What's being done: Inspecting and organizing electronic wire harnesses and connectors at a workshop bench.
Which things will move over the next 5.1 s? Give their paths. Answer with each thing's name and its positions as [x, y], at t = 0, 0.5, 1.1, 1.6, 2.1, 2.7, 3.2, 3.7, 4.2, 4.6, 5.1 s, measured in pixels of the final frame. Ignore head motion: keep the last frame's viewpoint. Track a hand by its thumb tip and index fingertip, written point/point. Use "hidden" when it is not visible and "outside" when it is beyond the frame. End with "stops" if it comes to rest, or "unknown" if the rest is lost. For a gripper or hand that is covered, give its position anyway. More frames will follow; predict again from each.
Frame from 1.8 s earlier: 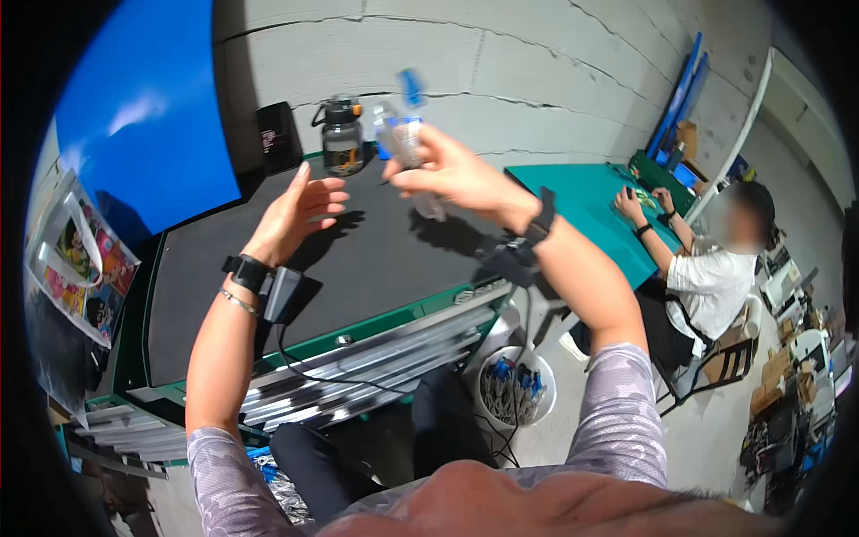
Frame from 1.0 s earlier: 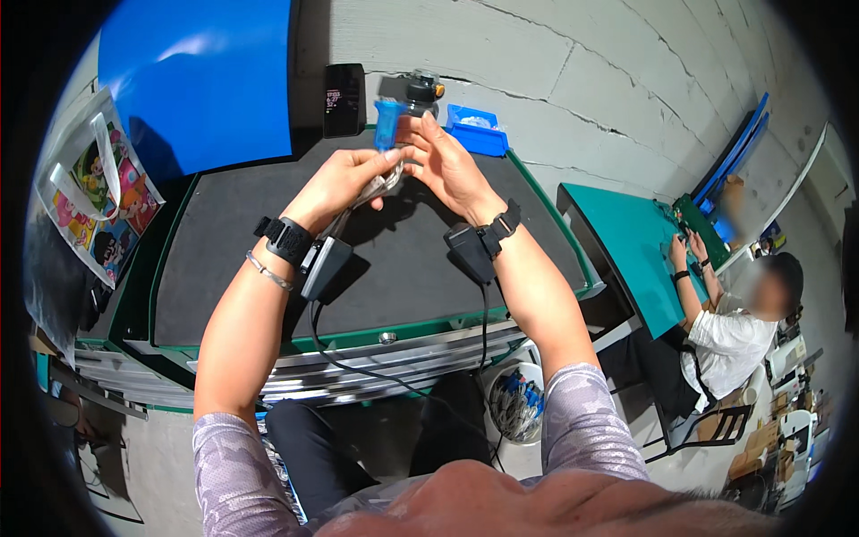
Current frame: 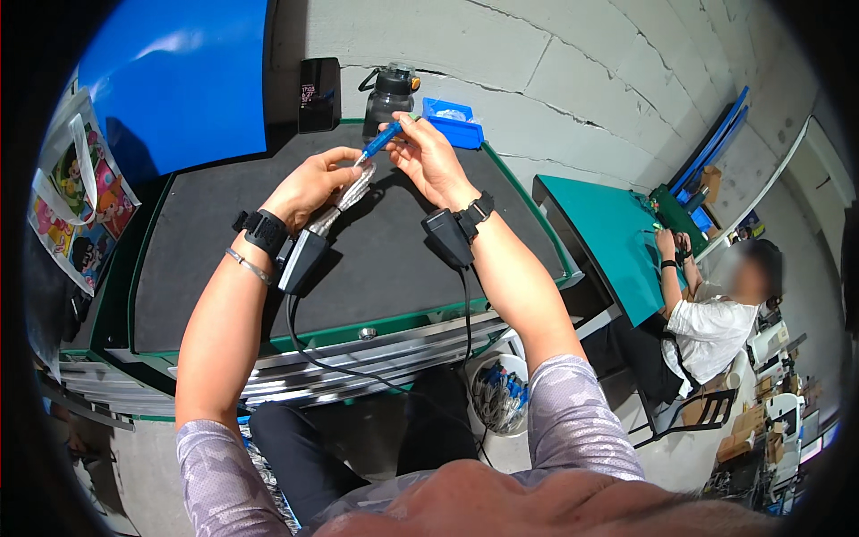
coiled silver cable with blue connector: [360, 179] [363, 190] [367, 182] [362, 178] [356, 179] [356, 172] [358, 169] [356, 173] [363, 194] [385, 179] [385, 154]
left hand: [365, 162]/[370, 163] [374, 171]/[363, 185] [373, 168]/[379, 174] [370, 162]/[374, 168] [368, 159]/[371, 164] [367, 162]/[362, 163] [365, 162]/[358, 162] [367, 165]/[362, 162] [377, 176]/[375, 185] [375, 208]/[365, 181] [361, 165]/[376, 154]
right hand: [409, 115]/[396, 120] [430, 115]/[414, 127] [444, 113]/[415, 102] [433, 118]/[406, 105] [426, 120]/[405, 108] [426, 121]/[406, 108] [425, 121]/[404, 110] [420, 126]/[399, 112] [408, 125]/[391, 124] [434, 114]/[421, 122] [453, 105]/[430, 115]

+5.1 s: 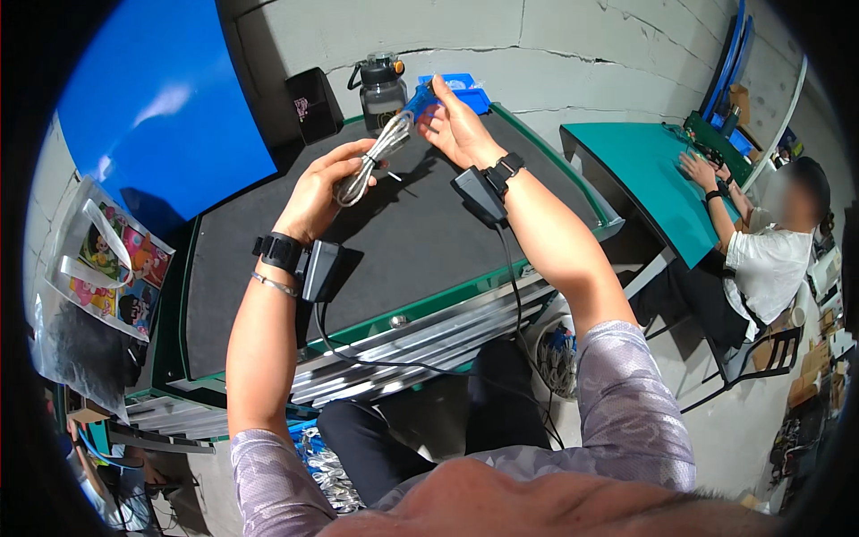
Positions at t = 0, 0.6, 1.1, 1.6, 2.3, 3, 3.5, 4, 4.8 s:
coiled silver cable with blue connector: [385, 144] [374, 132] [387, 151] [381, 154] [378, 164] [387, 172] [396, 163] [393, 162] [383, 160]
left hand: [361, 161]/[376, 146] [346, 149]/[366, 136] [368, 151]/[368, 149] [371, 156]/[360, 148] [359, 144]/[348, 147] [343, 134]/[352, 170] [367, 150]/[371, 166] [364, 152]/[368, 164] [327, 127]/[344, 141]
right hand: [438, 78]/[421, 93] [393, 125]/[376, 122] [384, 127]/[369, 131] [371, 139]/[366, 143] [372, 133]/[360, 148] [375, 141]/[366, 162] [381, 129]/[364, 150] [378, 132]/[362, 154] [380, 139]/[364, 171]

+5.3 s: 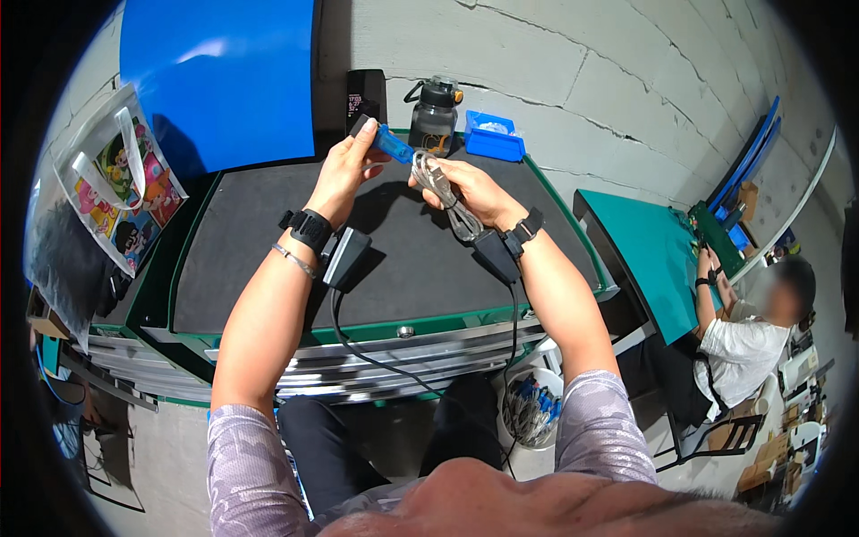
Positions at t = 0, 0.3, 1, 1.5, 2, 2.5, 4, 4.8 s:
coiled silver cable with blue connector: [429, 176] [430, 193] [440, 165] [426, 167] [424, 174] [416, 185] [407, 210] [407, 210]
left hand: [374, 121]/[385, 147] [376, 123]/[389, 149] [432, 187]/[429, 179] [431, 185]/[432, 184] [425, 192]/[424, 195] [416, 197]/[413, 205] unknown
right hand: [433, 159]/[412, 183] [428, 175]/[411, 202] [455, 138]/[426, 136] [429, 155]/[428, 130] [433, 154]/[428, 144] [436, 159]/[434, 181] [523, 433]/[524, 437] [633, 377]/[634, 378]

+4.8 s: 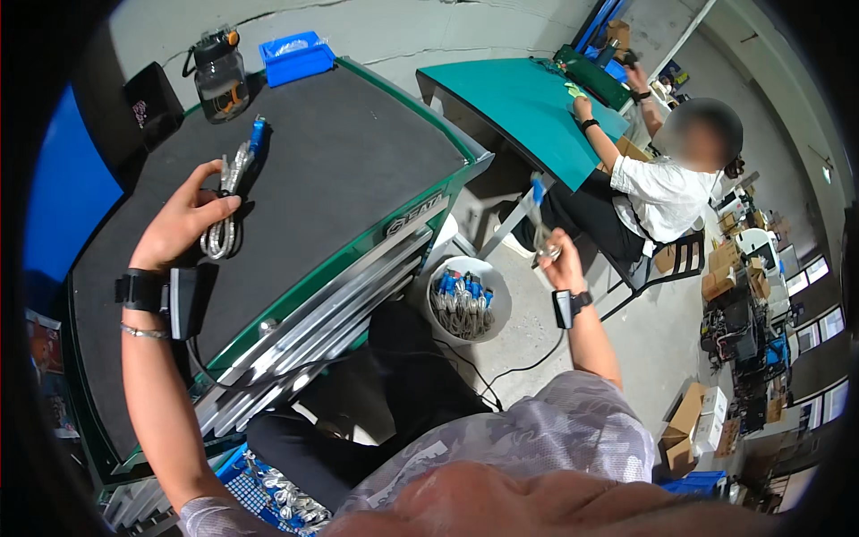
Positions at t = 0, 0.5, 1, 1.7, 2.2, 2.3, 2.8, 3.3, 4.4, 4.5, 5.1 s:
coiled silver cable with blue connector: [542, 226] [361, 68] [164, 144] [217, 136] [220, 136] [220, 142] [223, 152] [238, 134] [201, 153] [201, 153] [208, 160]
left hand: [232, 201]/[228, 167] [227, 204]/[221, 153] [165, 125]/[185, 113] [212, 144]/[228, 142] [219, 143]/[230, 133] [220, 144]/[233, 135] [212, 139]/[243, 144] [248, 175]/[253, 179] [192, 134]/[209, 160] [195, 135]/[210, 162] [211, 138]/[213, 170]
right hand: [551, 237]/[553, 238] [404, 59]/[419, 69] [208, 167]/[207, 164] [253, 73]/[222, 82] [253, 79]/[222, 81] [253, 80]/[220, 84] [242, 85]/[222, 89] [261, 65]/[235, 80] [270, 51]/[251, 75] [269, 51]/[251, 74] [261, 72]/[252, 85]

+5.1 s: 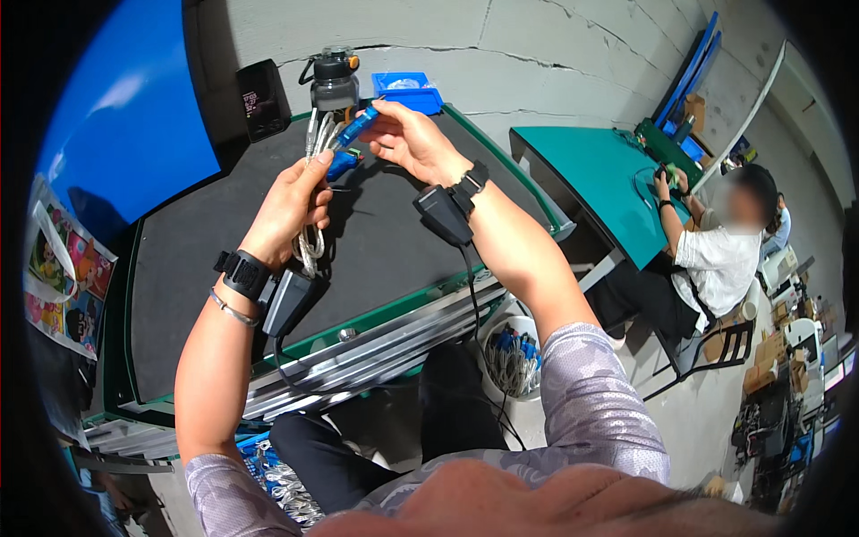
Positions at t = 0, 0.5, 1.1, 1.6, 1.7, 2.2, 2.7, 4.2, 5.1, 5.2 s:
coiled silver cable with blue connector: [319, 168] [329, 171] [303, 169] [294, 167] [294, 167] [304, 168] [294, 163] [296, 152] stops
left hand: [330, 149]/[325, 178] [346, 163]/[337, 183] [313, 153]/[318, 167] [311, 140]/[306, 164] [312, 139]/[304, 166] [325, 144]/[316, 169] [316, 140]/[301, 160] [318, 142]/[314, 150] stops
right hand: [381, 102]/[370, 112] [381, 100]/[373, 111] [372, 105]/[362, 100] [370, 102]/[356, 91] [369, 100]/[354, 92] [377, 97]/[357, 93] [372, 97]/[354, 97] [414, 91]/[379, 70] [403, 98]/[379, 70] [401, 97]/[379, 71]

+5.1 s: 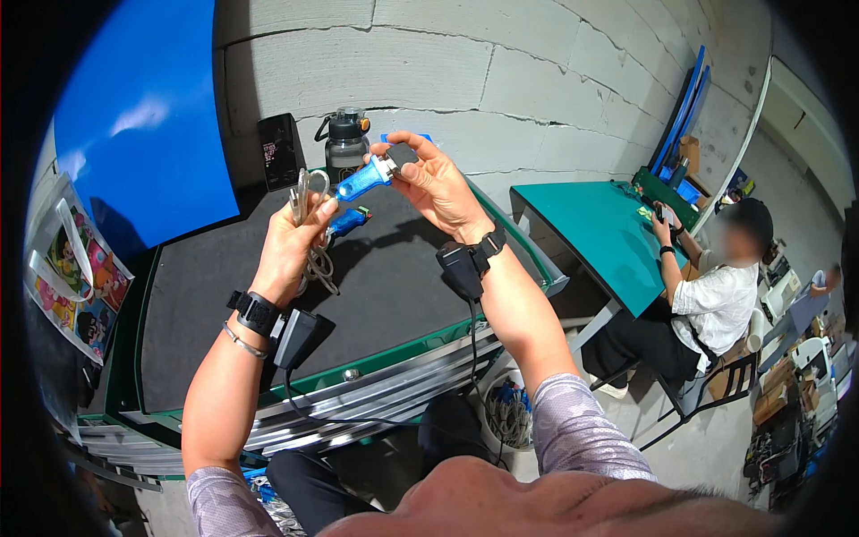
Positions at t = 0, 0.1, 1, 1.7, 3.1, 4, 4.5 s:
coiled silver cable with blue connector: [313, 204] [313, 204] [324, 222] [349, 241] [356, 229] [369, 216] [379, 201]
left hand: [334, 202]/[329, 209] [335, 201]/[332, 210] [340, 208]/[346, 224] [348, 214]/[373, 229] [363, 226]/[366, 215] [361, 235]/[351, 200] [358, 228]/[370, 244]
right hand: [408, 165]/[388, 137] [406, 163]/[388, 138] [392, 169]/[377, 149] [400, 152]/[386, 148] [387, 175]/[370, 164] [380, 175]/[364, 179] [405, 160]/[383, 147]

